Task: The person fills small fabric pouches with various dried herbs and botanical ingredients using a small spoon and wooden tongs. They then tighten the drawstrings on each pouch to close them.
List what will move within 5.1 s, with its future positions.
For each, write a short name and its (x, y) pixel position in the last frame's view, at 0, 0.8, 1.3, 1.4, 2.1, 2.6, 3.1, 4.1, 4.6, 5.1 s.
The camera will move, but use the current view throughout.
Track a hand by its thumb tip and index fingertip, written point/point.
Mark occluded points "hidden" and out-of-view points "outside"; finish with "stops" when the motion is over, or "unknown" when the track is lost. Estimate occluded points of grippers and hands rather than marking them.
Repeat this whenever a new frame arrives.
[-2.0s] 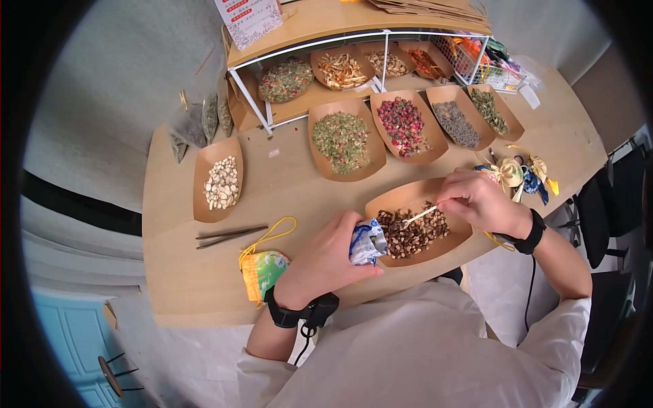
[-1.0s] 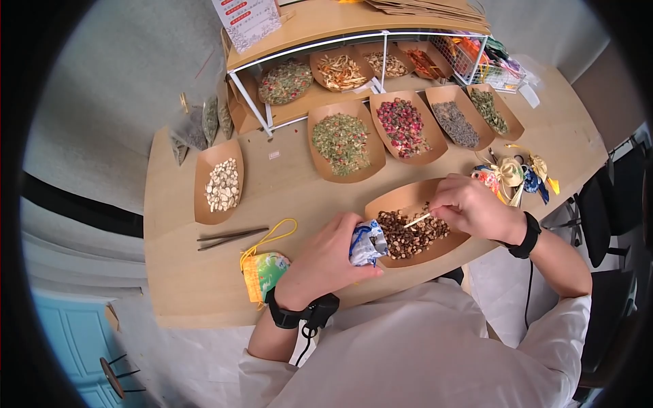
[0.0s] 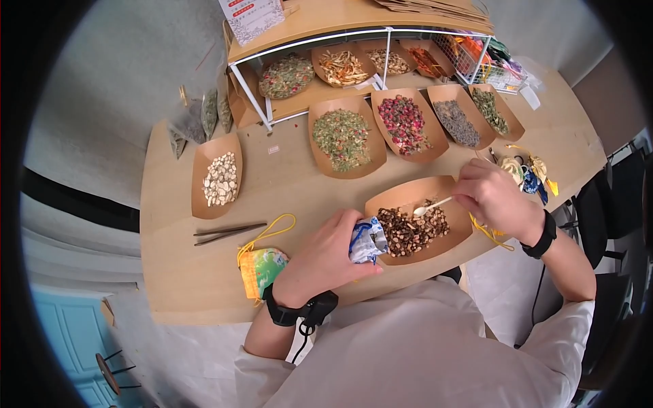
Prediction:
small cream spoon: (433, 206) (420, 213) (426, 189) (418, 201) (418, 210) (393, 229) (414, 192) (417, 210) (405, 212) (414, 216)
right hand: (462, 199)/(460, 194) (449, 205)/(445, 203) (454, 185)/(454, 182) (448, 194)/(447, 190) (445, 203)/(441, 202) (425, 222)/(426, 219) (445, 190)/(446, 185) (447, 201)/(444, 202) (439, 209)/(437, 206) (441, 210)/(440, 208)

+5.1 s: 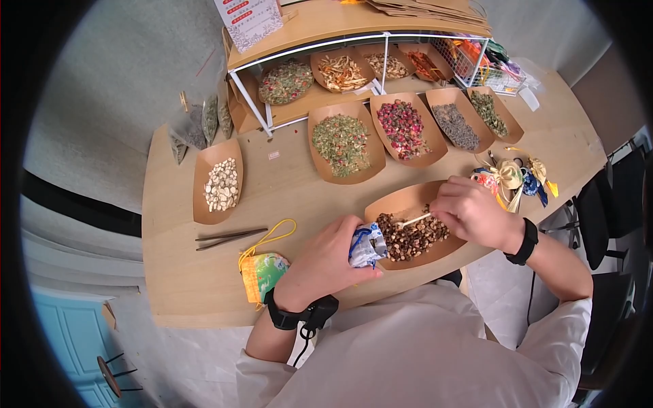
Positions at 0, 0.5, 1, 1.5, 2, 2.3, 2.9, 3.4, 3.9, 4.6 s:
small cream spoon: (413, 220) (413, 223) (414, 219) (410, 222) (436, 199) (425, 226) (418, 222) (432, 203) (415, 219) (421, 198)
right hand: (440, 214)/(439, 212) (441, 215)/(437, 216) (446, 211)/(440, 212) (444, 213)/(440, 214) (467, 198)/(465, 195) (451, 220)/(450, 217) (449, 215)/(445, 215) (462, 199)/(463, 195) (440, 212)/(437, 212) (450, 193)/(453, 191)

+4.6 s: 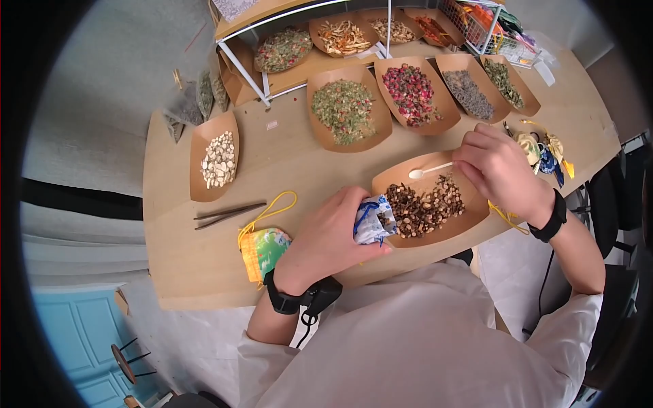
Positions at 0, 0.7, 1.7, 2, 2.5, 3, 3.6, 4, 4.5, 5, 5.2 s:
blue and white drawstring pouch: (373, 220) (374, 220) (374, 220) (374, 220) (373, 221) (374, 220) (374, 220) (374, 221) (368, 216) (360, 209) (367, 210)
small cream spoon: (432, 169) (429, 188) (421, 193) (424, 194) (408, 197) (424, 196) (421, 197) (418, 194) (431, 182) (440, 175) (435, 178)
right hand: (463, 165)/(467, 162) (460, 182)/(455, 180) (448, 186)/(448, 183) (451, 187)/(448, 186) (449, 189)/(446, 184) (451, 189)/(449, 186) (451, 191)/(448, 190) (454, 187)/(452, 186) (464, 177)/(462, 176) (474, 173)/(472, 173) (476, 177)/(475, 172)

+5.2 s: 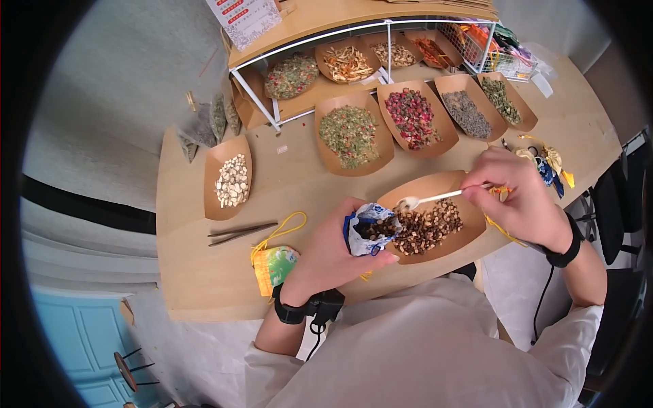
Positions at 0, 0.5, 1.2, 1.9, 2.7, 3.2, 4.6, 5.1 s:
blue and white drawstring pouch: (370, 230) (356, 234) (350, 244) (375, 255) (383, 266) (381, 254) (377, 260) (381, 255)
small cream spoon: (432, 199) (437, 184) (404, 225) (378, 230) (395, 244) (386, 238) (375, 252) (378, 245)
left hand: (395, 259)/(375, 213) (394, 261)/(369, 205) (394, 274)/(367, 208) (381, 291)/(392, 223) (383, 288)/(396, 213) (384, 283)/(394, 221) (392, 282)/(401, 234) (392, 280)/(398, 224)
right hand: (470, 196)/(468, 191) (483, 187)/(483, 179) (452, 212)/(450, 209) (429, 226)/(414, 213) (448, 243)/(431, 228) (433, 238)/(425, 224) (428, 270)/(405, 250) (429, 260)/(416, 238)

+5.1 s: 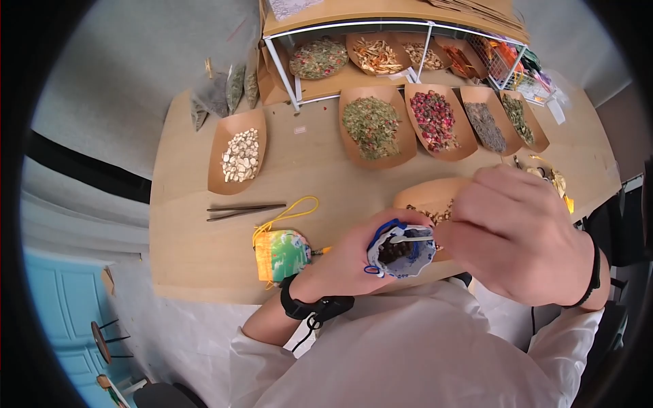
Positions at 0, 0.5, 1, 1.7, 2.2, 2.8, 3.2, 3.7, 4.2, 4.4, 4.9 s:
blue and white drawstring pouch: (401, 250) (388, 237) stops
small cream spoon: (412, 239) (478, 195) (486, 209) (446, 221) (439, 217) (437, 204) (440, 216) (422, 220) (443, 215) stops
left hand: (408, 276)/(422, 221) (405, 269)/(411, 204) (391, 260)/(387, 209) (382, 253)/(378, 214) unknown
right hand: (460, 259)/(454, 235) (516, 194)/(515, 185) (512, 205)/(513, 201) (475, 222)/(478, 218) (472, 215)/(470, 211) (471, 205)/(469, 198) (466, 213)/(463, 211) (464, 216)/(463, 212) (475, 213)/(473, 208) (467, 217)/(467, 215) (469, 213)/(468, 211)

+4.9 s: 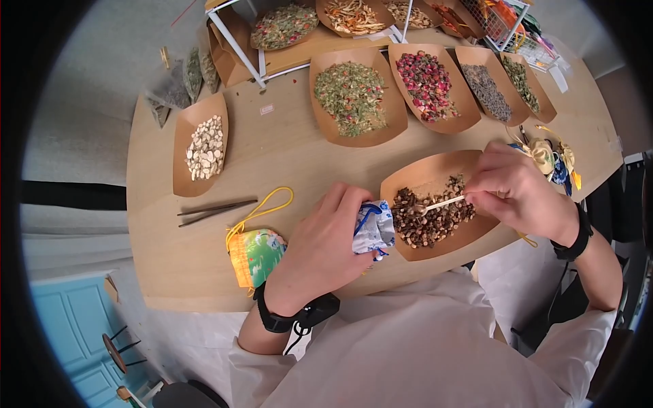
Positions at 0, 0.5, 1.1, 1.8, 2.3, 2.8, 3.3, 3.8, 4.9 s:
small cream spoon: (440, 204) (437, 177) (437, 207) (437, 188) (438, 211) (440, 204) (433, 184) (435, 210) (435, 213)
right hand: (476, 200)/(474, 198) (481, 179)/(481, 172) (468, 202)/(466, 201) (489, 198)/(489, 187) (469, 207)/(466, 207) (478, 201)/(478, 198) (477, 187)/(479, 180) (467, 205)/(465, 204) (470, 207)/(470, 207)

